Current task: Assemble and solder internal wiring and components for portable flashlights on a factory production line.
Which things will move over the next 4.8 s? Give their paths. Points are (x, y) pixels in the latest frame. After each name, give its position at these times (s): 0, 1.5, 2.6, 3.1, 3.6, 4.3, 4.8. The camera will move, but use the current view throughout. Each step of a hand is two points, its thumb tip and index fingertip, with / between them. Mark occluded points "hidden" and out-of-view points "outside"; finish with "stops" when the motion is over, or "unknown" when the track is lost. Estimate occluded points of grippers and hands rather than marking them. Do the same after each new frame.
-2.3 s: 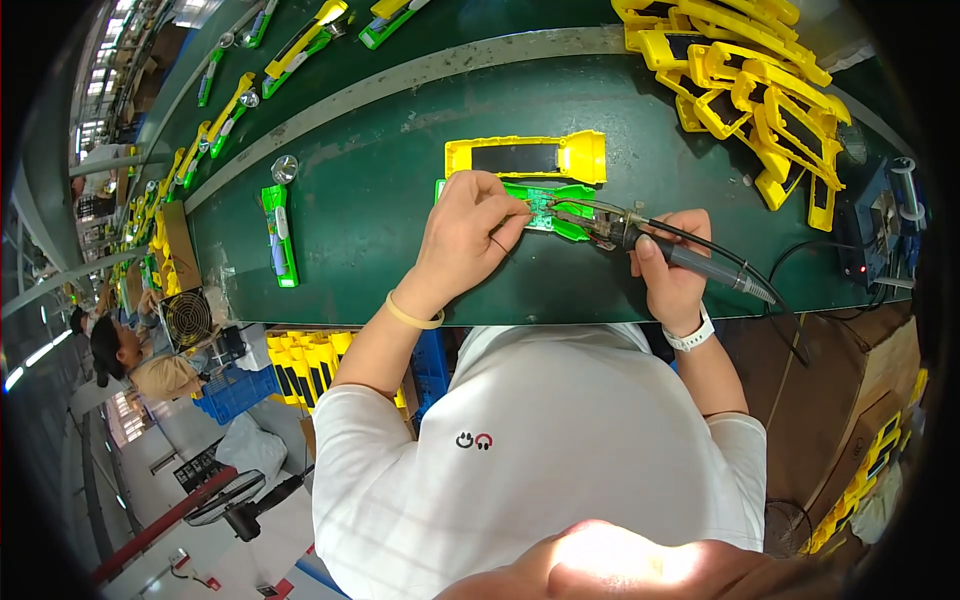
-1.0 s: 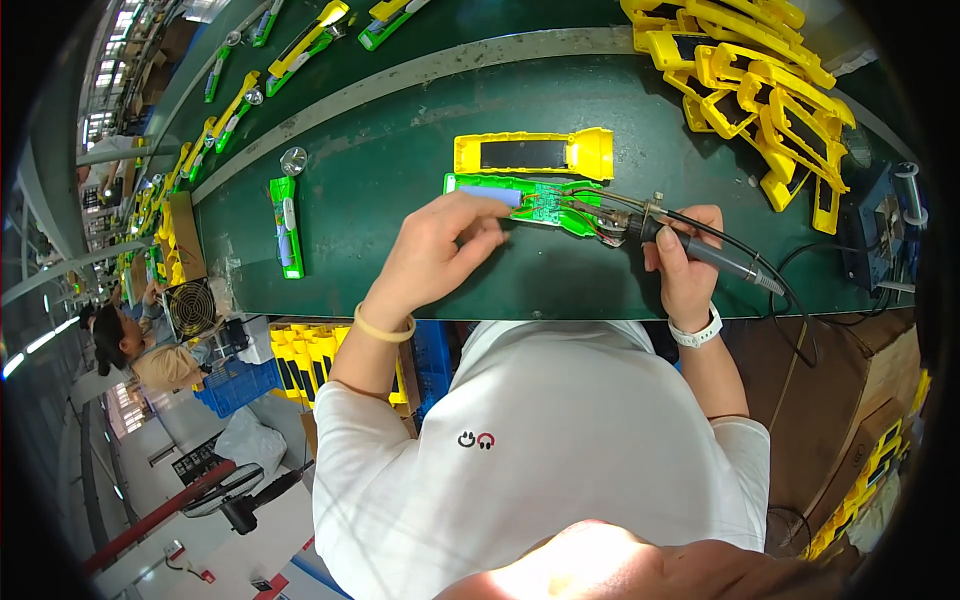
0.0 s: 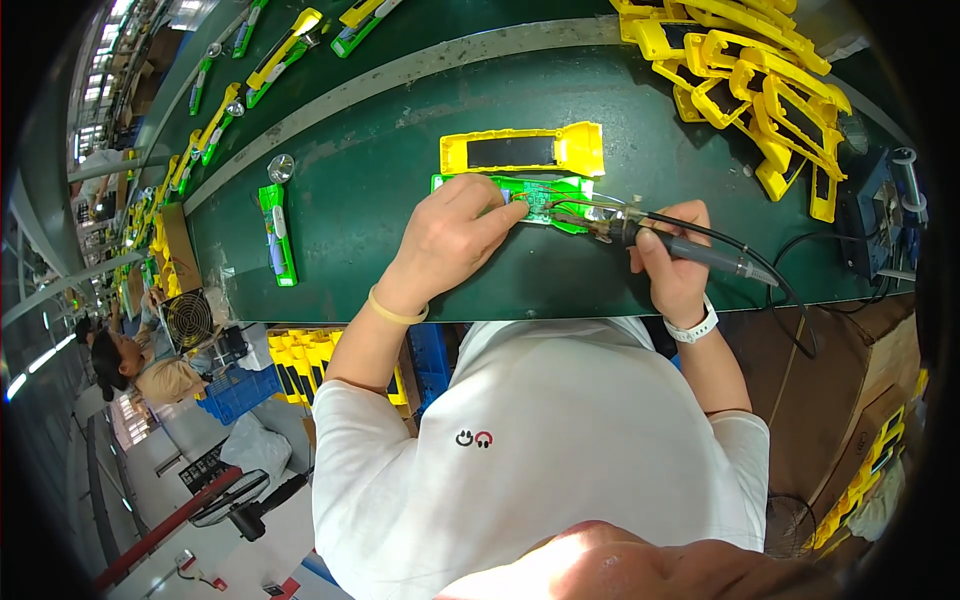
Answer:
soldering iron: (667, 243) (689, 180) (670, 153) (668, 164) (658, 172) (596, 181) (678, 205)
yellow flashlight cover with solar panel: (521, 151) (533, 154) (532, 159) (541, 166) (523, 172) (498, 172) (522, 170)
left hand: (508, 220)/(519, 210) (532, 176)/(537, 170) (539, 173)/(536, 169) (546, 187)/(543, 177) (470, 176)/(469, 168) (468, 167)/(465, 169) (467, 164)/(462, 165)
right hand: (639, 235)/(661, 225) (669, 175)/(690, 166) (647, 149)/(661, 132) (644, 157)/(652, 144) (627, 166)/(647, 153) (557, 184)/(577, 175) (670, 196)/(685, 190)

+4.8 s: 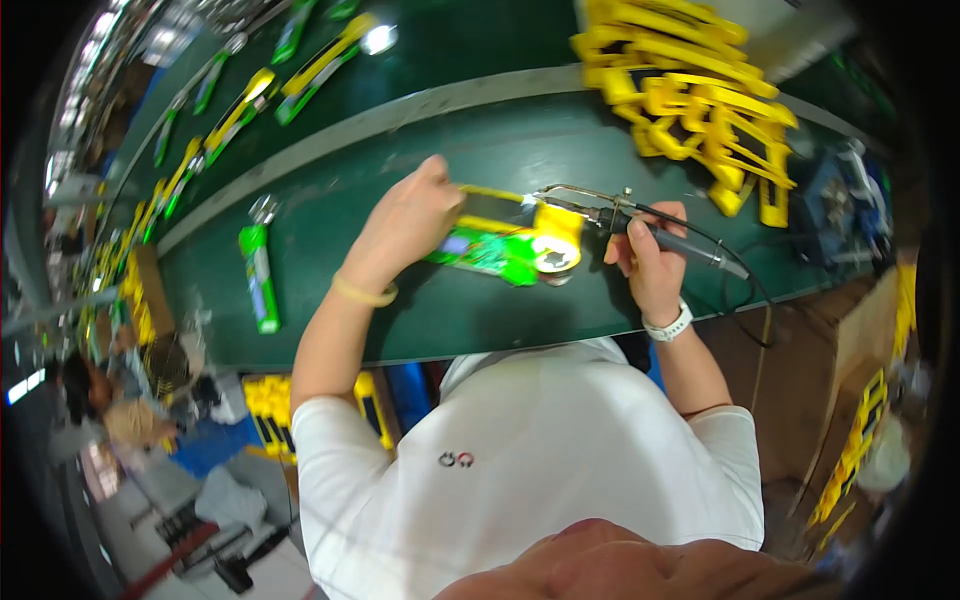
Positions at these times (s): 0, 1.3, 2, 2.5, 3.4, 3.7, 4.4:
soldering iron: (642, 229) (710, 221) (686, 230) (595, 180) (674, 227) (675, 229) (632, 219)
green flashlight body with reflector: (483, 252) (466, 274) (364, 77) stops
yellow flashlight cover with solar panel: (502, 211) (471, 245) (354, 64) stops
green flashlight body with reflector: (259, 276) (259, 276) (259, 276) (461, 257) (510, 258) stops
yellow flashlight cover with solar panel: hidden (598, 205) (596, 183) (490, 185) (495, 198) (495, 198) (499, 206)
left hand: (448, 209)/(444, 210) (445, 273)/(440, 242) (301, 206)/(244, 189) (447, 271)/(447, 228) (518, 206)/(508, 175) (516, 224)/(514, 217) (505, 216)/(503, 217)
right hand: (634, 223)/(646, 216) (713, 245)/(717, 214) (696, 246)/(693, 214) (601, 178)/(588, 163) (678, 223)/(677, 209) (678, 224)/(675, 210) (603, 220)/(620, 210)

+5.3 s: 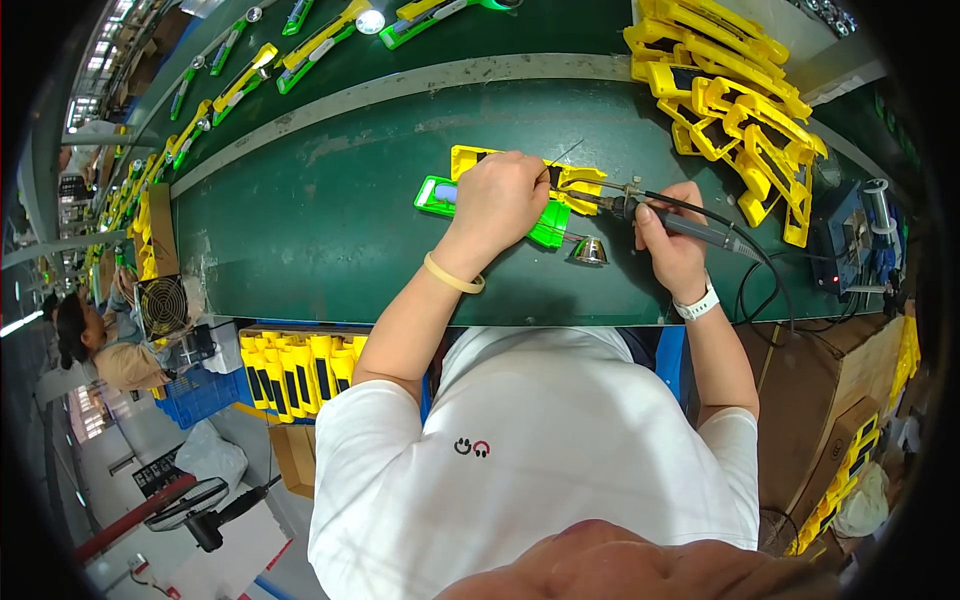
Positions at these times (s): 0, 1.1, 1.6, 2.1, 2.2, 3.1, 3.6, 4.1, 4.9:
soldering iron: (660, 219) (655, 177) (674, 242) (695, 240) (712, 227) (660, 197) (669, 206) (609, 209) (808, 261)
yellow flashlight cover with solar panel: (537, 174) (547, 184) (553, 191) (551, 190) (550, 189) (552, 192) (546, 193) (519, 190) (538, 199)
left hand: (540, 183)/(536, 184) (549, 193)/(544, 191) (556, 203)/(550, 201) (557, 202)/(553, 201) (556, 203)/(553, 201) (560, 211)/(549, 200) (490, 195)/(489, 191) (485, 192)/(489, 186) (472, 193)/(476, 190)
right hand: (637, 211)/(657, 206) (641, 171)/(651, 163) (651, 238)/(669, 231) (676, 233)/(689, 226) (696, 220)/(705, 212) (646, 185)/(652, 182) (643, 199)/(663, 192) (579, 206)/(600, 197) (814, 264)/(813, 244)

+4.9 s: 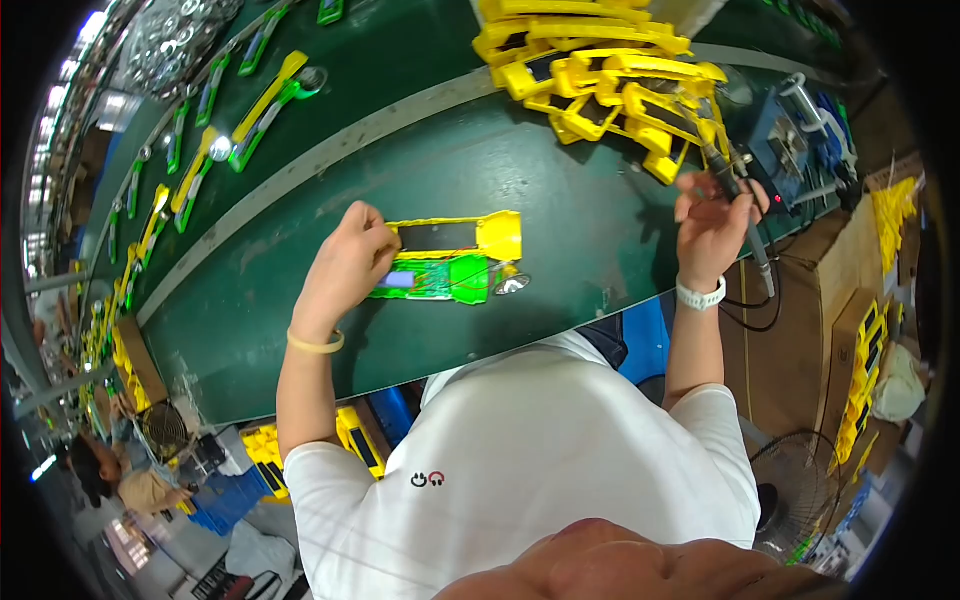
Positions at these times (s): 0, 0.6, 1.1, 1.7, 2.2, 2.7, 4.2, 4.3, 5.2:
soldering iron: (738, 198) (769, 232) (550, 177) (633, 209) (602, 221) (613, 222) (553, 246) stops
green flashlight body with reflector: (427, 279) (427, 279) (447, 287) (324, 88) (340, 93) stops
yellow flashlight cover with solar panel: (450, 237) (452, 233) (448, 259) (280, 97) (307, 96) stops
yellow flashlight cover with solar panel: hidden (706, 167) (495, 188) (522, 191) (504, 180) (507, 183) (462, 198) stops
green flashlight body with reflector: hidden hidden hidden (329, 2) (329, 2) (327, 18) (437, 243) stops
left hand: (389, 253)/(392, 248) (394, 223)/(396, 208) (412, 303)/(411, 272) (310, 105)/(308, 88) (321, 56)/(317, 34) (319, 66)/(305, 42) (424, 252)/(424, 246) stops
right hand: (744, 199)/(738, 179) (760, 257)/(776, 211) (535, 188)/(543, 149) (621, 222)/(626, 194) (607, 246)/(600, 224) (609, 237)/(608, 213) (528, 246)/(547, 233) stops

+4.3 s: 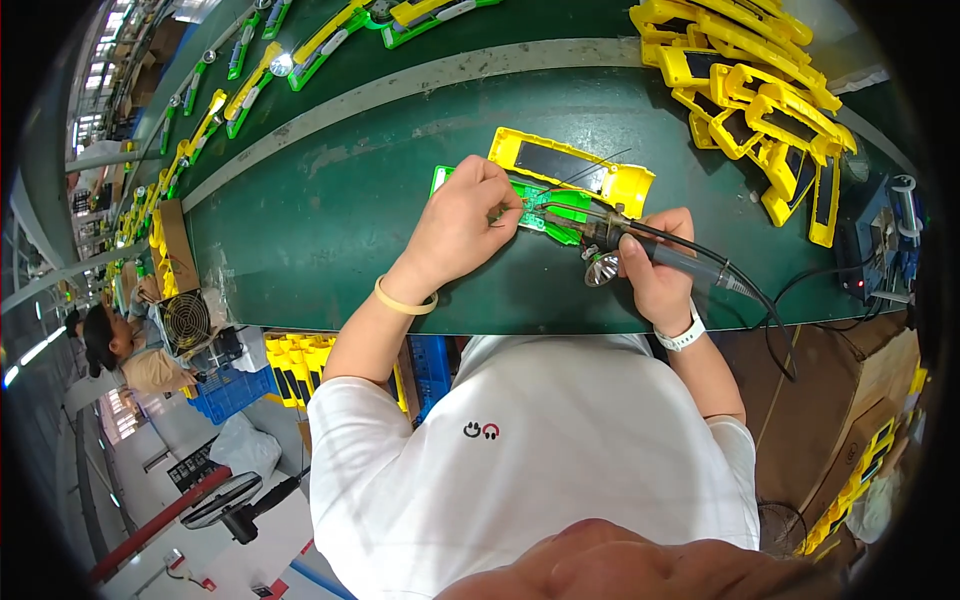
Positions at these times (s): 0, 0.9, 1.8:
soldering iron: (648, 249) (646, 245) (673, 248)
left hand: (510, 212)/(512, 207) (512, 211)/(511, 206) (507, 204)/(498, 186)
right hand: (621, 243)/(643, 233) (619, 244)/(642, 230) (654, 239)/(677, 229)

